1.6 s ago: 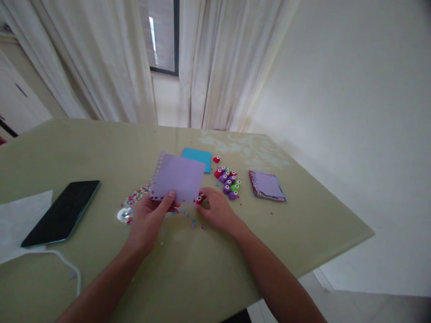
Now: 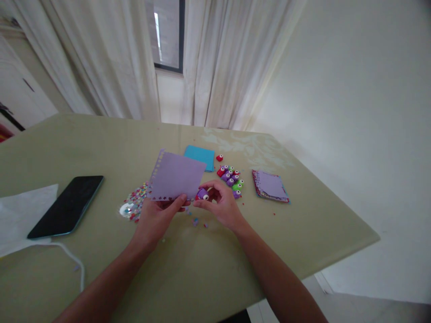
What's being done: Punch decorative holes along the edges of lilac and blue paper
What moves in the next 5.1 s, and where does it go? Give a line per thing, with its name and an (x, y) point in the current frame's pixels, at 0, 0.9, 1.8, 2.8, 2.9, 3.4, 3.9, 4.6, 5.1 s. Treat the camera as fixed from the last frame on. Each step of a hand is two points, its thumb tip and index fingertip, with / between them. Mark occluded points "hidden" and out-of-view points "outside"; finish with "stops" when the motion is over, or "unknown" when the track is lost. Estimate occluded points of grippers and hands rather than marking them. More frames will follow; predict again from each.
lilac paper sheet with punched edges: (176, 177) (184, 180) (183, 179) (169, 170) (167, 170) (163, 175) (172, 178) (174, 175) (177, 177)
purple craft punch: (203, 195) (196, 199) stops
purple craft punch: (237, 195) (237, 195) (237, 195) (237, 195) (237, 194) (234, 192) (221, 189) (203, 194) (201, 195)
left hand: (190, 195)/(186, 197) (193, 201)/(190, 205) (193, 199)/(189, 204) (182, 191)/(179, 197) (180, 189)/(179, 196) (181, 192)/(177, 197) (181, 192)/(179, 195) (187, 195)/(184, 198) (189, 197)/(187, 203)
right hand: (192, 204)/(199, 189) (193, 199)/(192, 200) (192, 200)/(192, 198) (198, 195)/(200, 185) (213, 188)/(215, 184) (228, 196)/(233, 191) (217, 197)/(214, 197) (194, 202)/(196, 191) (191, 205)/(195, 193)

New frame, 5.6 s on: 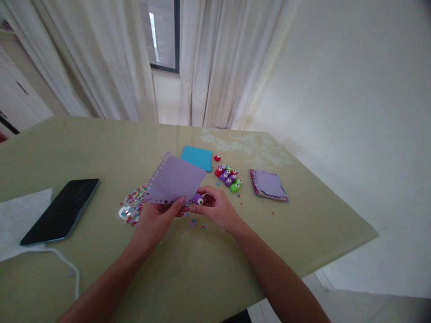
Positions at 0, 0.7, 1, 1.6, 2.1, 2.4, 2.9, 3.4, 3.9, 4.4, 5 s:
lilac paper sheet with punched edges: (176, 179) (180, 184) (181, 183) (181, 182) (173, 179) (170, 179) (166, 178) (168, 179) (173, 180) (173, 180) (175, 185)
purple craft punch: (197, 198) (196, 200) (195, 200) (195, 200) (214, 192) (201, 195) stops
green craft punch: (234, 188) (234, 188) (234, 188) (234, 188) (234, 188) (234, 188) (230, 189) (217, 189) (199, 195) stops
left hand: (187, 199)/(185, 206) (191, 202)/(189, 202) (192, 203)/(191, 203) (192, 203)/(190, 205) (187, 198)/(183, 203) (185, 198)/(183, 205) (185, 196)/(180, 198) (184, 196)/(181, 199) (189, 199)/(186, 203) stops
right hand: (187, 209)/(192, 197) (192, 198)/(195, 203) (192, 197)/(196, 205) (192, 197)/(197, 204) (204, 194)/(207, 195) (204, 191)/(204, 188) (230, 191)/(231, 187) (215, 193)/(214, 189) (191, 204)/(201, 193) (190, 206)/(202, 193) (190, 203)/(199, 192)

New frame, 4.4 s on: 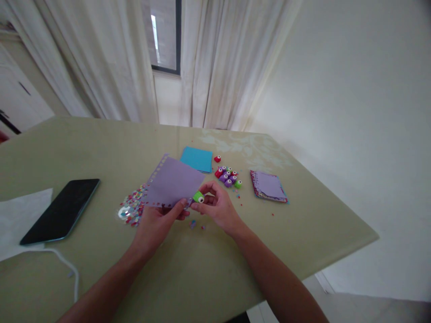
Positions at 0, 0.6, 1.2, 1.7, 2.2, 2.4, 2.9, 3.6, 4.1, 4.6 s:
lilac paper sheet with punched edges: (173, 181) (175, 186) (179, 187) (181, 187) (181, 188) (181, 189) (175, 183) stops
green craft punch: (199, 197) (198, 196) (197, 199) (196, 201) (196, 201) (197, 200) (214, 193) (208, 197) stops
green craft punch: (238, 184) (238, 184) (238, 184) (238, 184) (238, 184) (238, 184) (238, 184) (238, 185) (201, 194) (198, 199)
left hand: (188, 200)/(185, 205) (189, 202)/(186, 206) (192, 205)/(189, 208) (193, 206)/(190, 205) (194, 206)/(190, 207) (194, 206)/(191, 207) (188, 201)/(184, 211) (184, 199)/(181, 209) (186, 200)/(179, 215) (186, 200)/(180, 209)
right hand: (190, 207)/(202, 194) (189, 204)/(199, 193) (192, 201)/(196, 202) (193, 197)/(198, 205) (192, 198)/(198, 204) (191, 199)/(198, 206) (208, 198)/(205, 190) (240, 187)/(240, 183) (193, 204)/(201, 191) (188, 212)/(198, 195)

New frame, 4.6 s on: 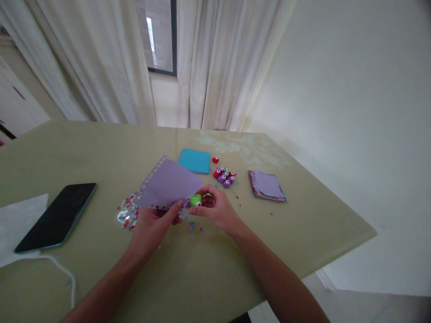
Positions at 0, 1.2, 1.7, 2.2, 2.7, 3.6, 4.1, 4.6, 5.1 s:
lilac paper sheet with punched edges: (170, 185) (178, 189) (181, 190) (180, 191) (176, 189) (169, 187) (167, 187) (170, 188) (172, 189)
green craft punch: (196, 200) (196, 201) (198, 200) (198, 201) (207, 191) (182, 184) stops
purple craft punch: (227, 184) (227, 184) (227, 184) (227, 184) (227, 184) (227, 187) (201, 195) (200, 199) (198, 199)
left hand: (184, 202)/(179, 211) (190, 207)/(185, 210) (190, 208)/(186, 212) (192, 208)/(187, 211) (188, 205)/(183, 210) (180, 199)/(178, 206) (185, 201)/(181, 205) stops
right hand: (186, 213)/(196, 196) (194, 197)/(197, 204) (191, 202)/(198, 206) (190, 201)/(199, 206) (200, 193)/(204, 190) (227, 190)/(225, 185) (192, 200)/(200, 192) (187, 208)/(200, 195) (186, 209)/(200, 196)

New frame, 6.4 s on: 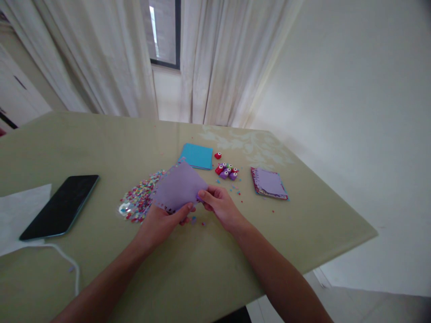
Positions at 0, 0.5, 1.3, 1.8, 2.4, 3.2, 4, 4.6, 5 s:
lilac paper sheet with punched edges: (181, 187) (177, 184) (166, 177) (152, 176) (153, 179) (172, 186) (175, 189) stops
red craft punch: hidden hidden (186, 192) (179, 198) (179, 198) hidden hidden hidden hidden
green craft punch: hidden hidden (197, 189) (189, 193) stops
purple craft punch: (200, 196) (206, 190) (196, 187) (191, 185) (191, 185) hidden hidden hidden hidden
purple craft punch: (225, 174) (225, 174) (225, 174) (225, 174) (222, 181) (205, 187) (203, 188) stops
left hand: (195, 203)/(190, 204) (191, 200)/(188, 203) (180, 190)/(176, 189) (168, 183)/(165, 183) (175, 188)/(174, 192) (192, 200)/(187, 204) stops
right hand: (197, 192)/(201, 200) (204, 188)/(205, 187) (203, 192)/(194, 178) (197, 172)/(194, 164) (218, 185)/(216, 175) (208, 180)/(203, 188) (202, 186)/(201, 189) stops

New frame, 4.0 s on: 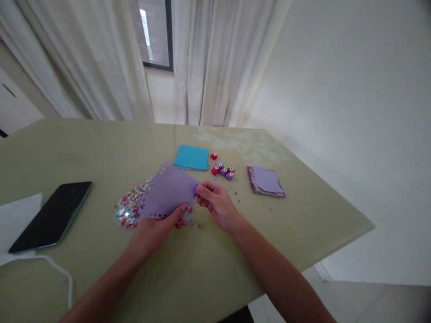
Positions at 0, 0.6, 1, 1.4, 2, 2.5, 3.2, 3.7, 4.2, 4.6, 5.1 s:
lilac paper sheet with punched edges: (170, 192) (171, 193) (169, 192) (164, 188) (163, 210) (167, 176) (177, 181) (168, 189) (163, 188) (167, 186) (168, 182)
purple craft punch: (228, 176) (228, 176) (228, 176) (228, 176) (229, 178) (230, 179) (200, 190) (196, 192) (194, 196) (191, 200) (190, 201)
left hand: (187, 204)/(184, 205) (187, 204)/(184, 204) (185, 203)/(183, 203) (182, 199)/(181, 202) (176, 206)/(172, 193) (176, 197)/(170, 202) (174, 194)/(171, 197) (186, 200)/(180, 201) (184, 200)/(180, 199) stops
right hand: (197, 187)/(197, 191) (196, 187)/(198, 192) (196, 187)/(198, 192) (200, 183)/(199, 181) (215, 181)/(214, 174) (225, 180)/(224, 174) (198, 188)/(198, 188) (196, 191)/(194, 187) (190, 200)/(191, 193) (187, 204)/(188, 198) (185, 208)/(186, 200)

